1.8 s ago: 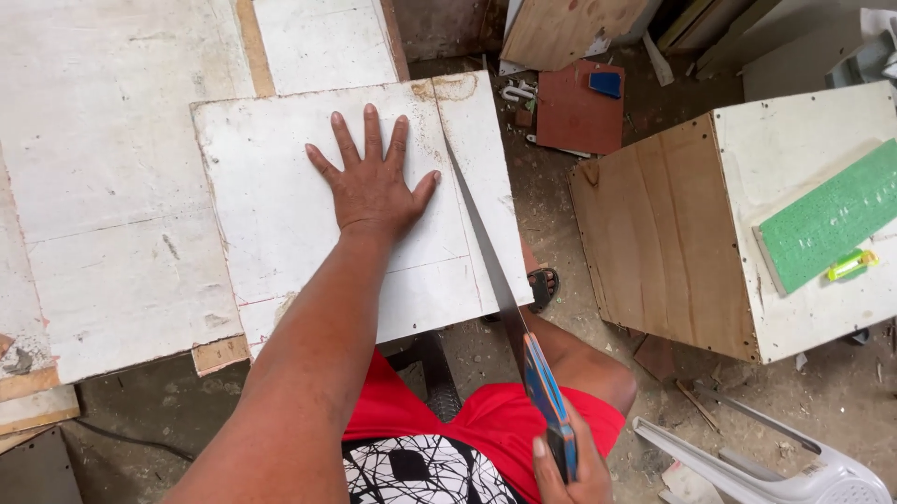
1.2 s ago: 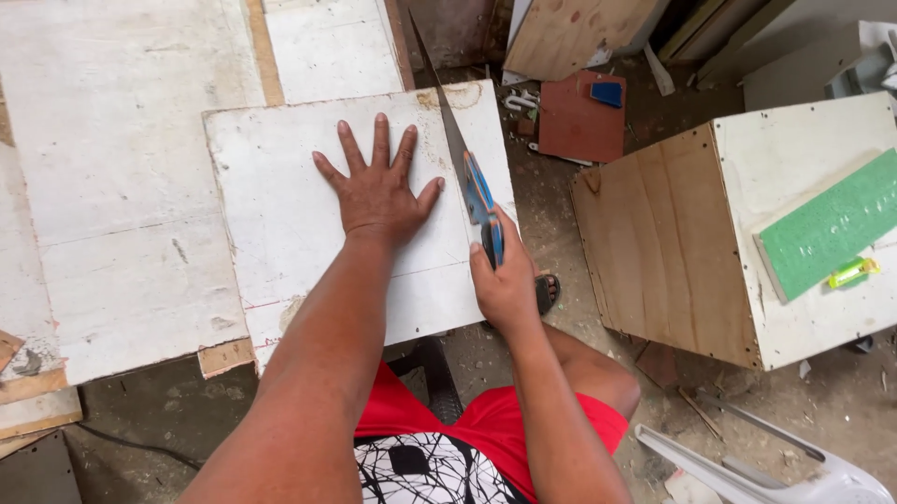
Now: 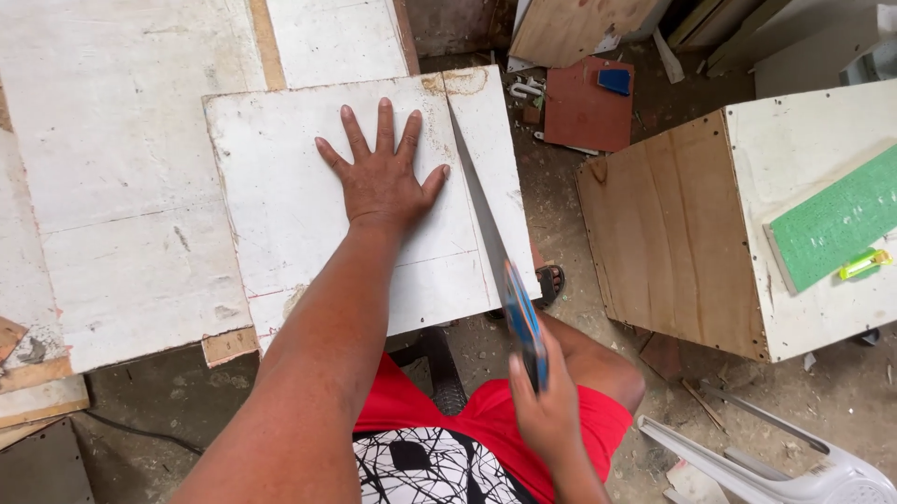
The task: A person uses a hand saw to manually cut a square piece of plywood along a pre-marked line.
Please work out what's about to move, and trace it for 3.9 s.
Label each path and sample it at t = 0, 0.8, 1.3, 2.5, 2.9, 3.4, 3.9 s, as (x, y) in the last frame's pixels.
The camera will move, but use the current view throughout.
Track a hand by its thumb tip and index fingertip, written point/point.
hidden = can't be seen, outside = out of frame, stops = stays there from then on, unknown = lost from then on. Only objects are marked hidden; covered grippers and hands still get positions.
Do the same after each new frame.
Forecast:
hand saw with blue handle: (502, 266) (473, 162) (518, 289) (468, 145) (502, 266) (470, 164) (491, 229)
right hand: (513, 364)/(527, 326) (483, 238)/(499, 199) (542, 397)/(561, 357) (485, 224)/(502, 187) (518, 364)/(531, 328) (489, 253)/(497, 220) (505, 326)/(518, 295)

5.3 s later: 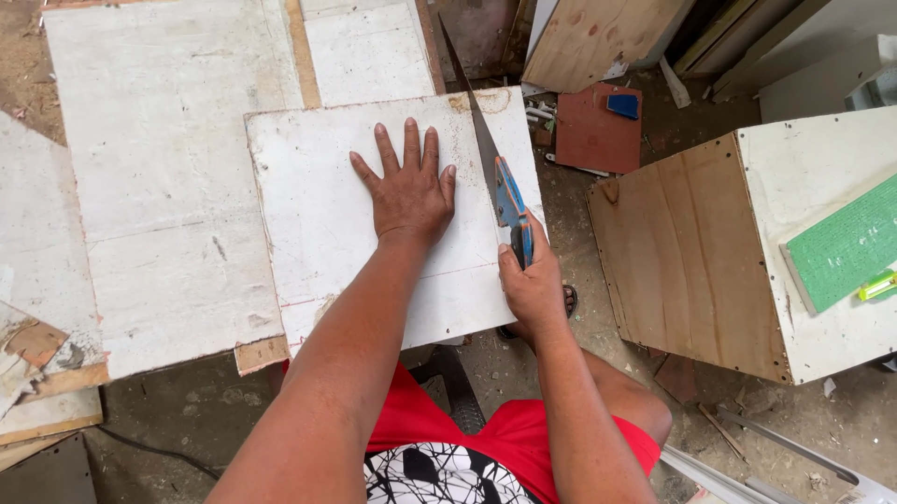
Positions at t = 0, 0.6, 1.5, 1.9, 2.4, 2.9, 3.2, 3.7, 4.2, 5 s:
hand saw with blue handle: (492, 162) (492, 164) (489, 169) (517, 245) (529, 269) (516, 253) (555, 355) (497, 171) (553, 347) (537, 311)
left hand: (451, 167)/(432, 133) (449, 167)/(430, 134) (482, 190)/(465, 144) stops
right hand: (509, 248)/(520, 212) (509, 247)/(519, 211) (481, 241)/(507, 198) (530, 330)/(546, 287) (549, 367)/(559, 328) (533, 340)/(547, 302) (614, 466)/(609, 435) (513, 247)/(515, 209) (578, 465)/(597, 403) (561, 425)/(577, 382)

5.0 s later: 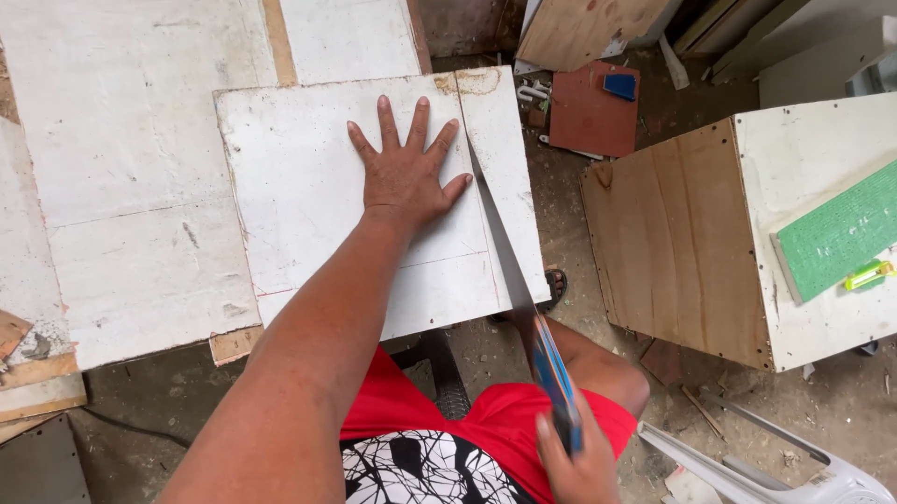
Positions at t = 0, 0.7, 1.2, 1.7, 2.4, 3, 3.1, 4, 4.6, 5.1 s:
hand saw with blue handle: (521, 301) (485, 164) (544, 345) (486, 167) (507, 242) (483, 160) stops
square white plywood piece: (381, 207) (384, 207) (379, 208) (384, 206) (380, 204) (375, 207) (379, 216) stops
left hand: (471, 176)/(453, 120) (473, 175)/(457, 116) (469, 175)/(453, 125) (476, 174)/(457, 115) (470, 173)/(454, 117) (466, 164)/(452, 108) (440, 146)/(415, 86) (320, 286)/(276, 235) (321, 287)/(249, 234) (239, 285)/(184, 246)
right hand: (542, 416)/(560, 372) (499, 252)/(508, 211) (550, 421)/(566, 381) (501, 254)/(510, 216) (521, 329)/(535, 293) (500, 240)/(504, 204) (499, 240)/(505, 202) (499, 247)/(506, 206) stops

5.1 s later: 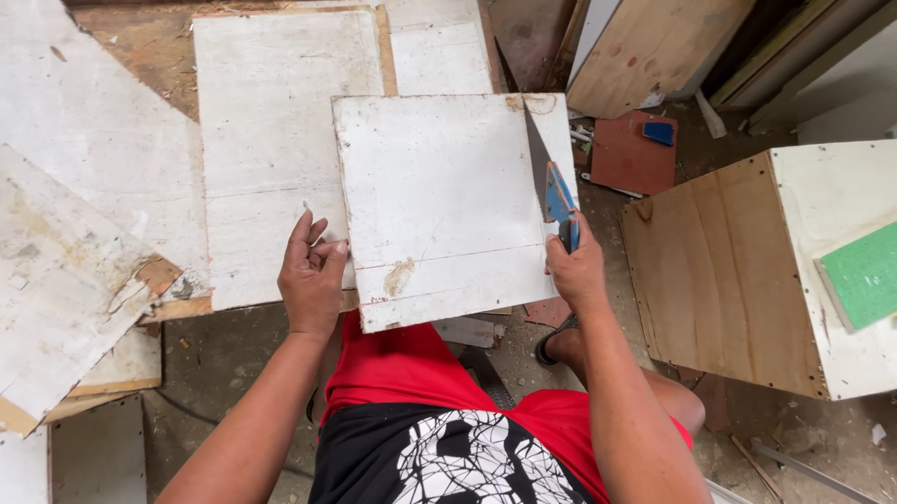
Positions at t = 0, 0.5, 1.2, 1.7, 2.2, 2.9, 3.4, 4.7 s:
left hand: (342, 250)/(307, 214) (353, 258)/(323, 217) (357, 254)/(343, 228) (356, 253)/(346, 229) (356, 252)/(348, 232) (355, 252)/(349, 233) (355, 253)/(349, 234) (366, 249)/(348, 219)

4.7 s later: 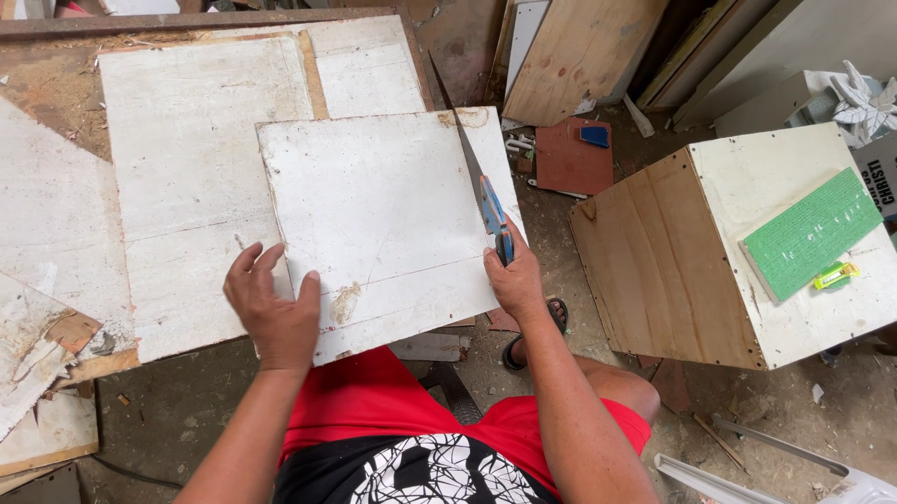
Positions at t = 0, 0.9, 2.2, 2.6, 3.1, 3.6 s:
hand saw with blue handle: (478, 182) (473, 185) (488, 198) (522, 295) (494, 228) (538, 333)
left hand: (308, 278)/(284, 250) (460, 188)/(442, 152) (469, 177)/(446, 138) stops
right hand: (491, 253)/(502, 219) (487, 248)/(495, 212) (504, 262)/(504, 247) (544, 379)/(554, 343) (508, 295)/(520, 266) (556, 444)/(579, 389)

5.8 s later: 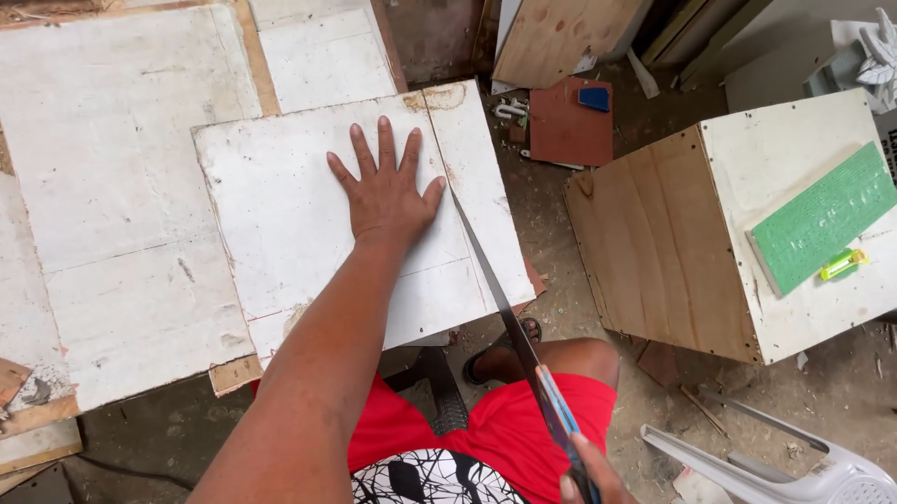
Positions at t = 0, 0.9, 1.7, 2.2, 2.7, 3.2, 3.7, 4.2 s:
hand saw with blue handle: (523, 347) (528, 363) (505, 311) (474, 231) (512, 334) (463, 214) (525, 365) (489, 267)
square white plywood piece: (362, 224) (363, 228) (365, 229) (365, 227) (367, 226) (365, 228) (365, 223) (358, 205)
left hand: (444, 179)/(415, 131) (445, 178)/(415, 131) (440, 178)/(416, 135) (444, 178)/(418, 135) (444, 178)/(415, 130) (443, 178)/(414, 129) (444, 177)/(416, 129) (431, 158)/(396, 114)
right hand: (564, 463)/(579, 423) (572, 482)/(579, 449) (534, 412)/(540, 371) (496, 306)/(505, 268) (546, 450)/(556, 416) (486, 293)/(493, 257) (559, 481)/(573, 449) (512, 367)/(518, 334)

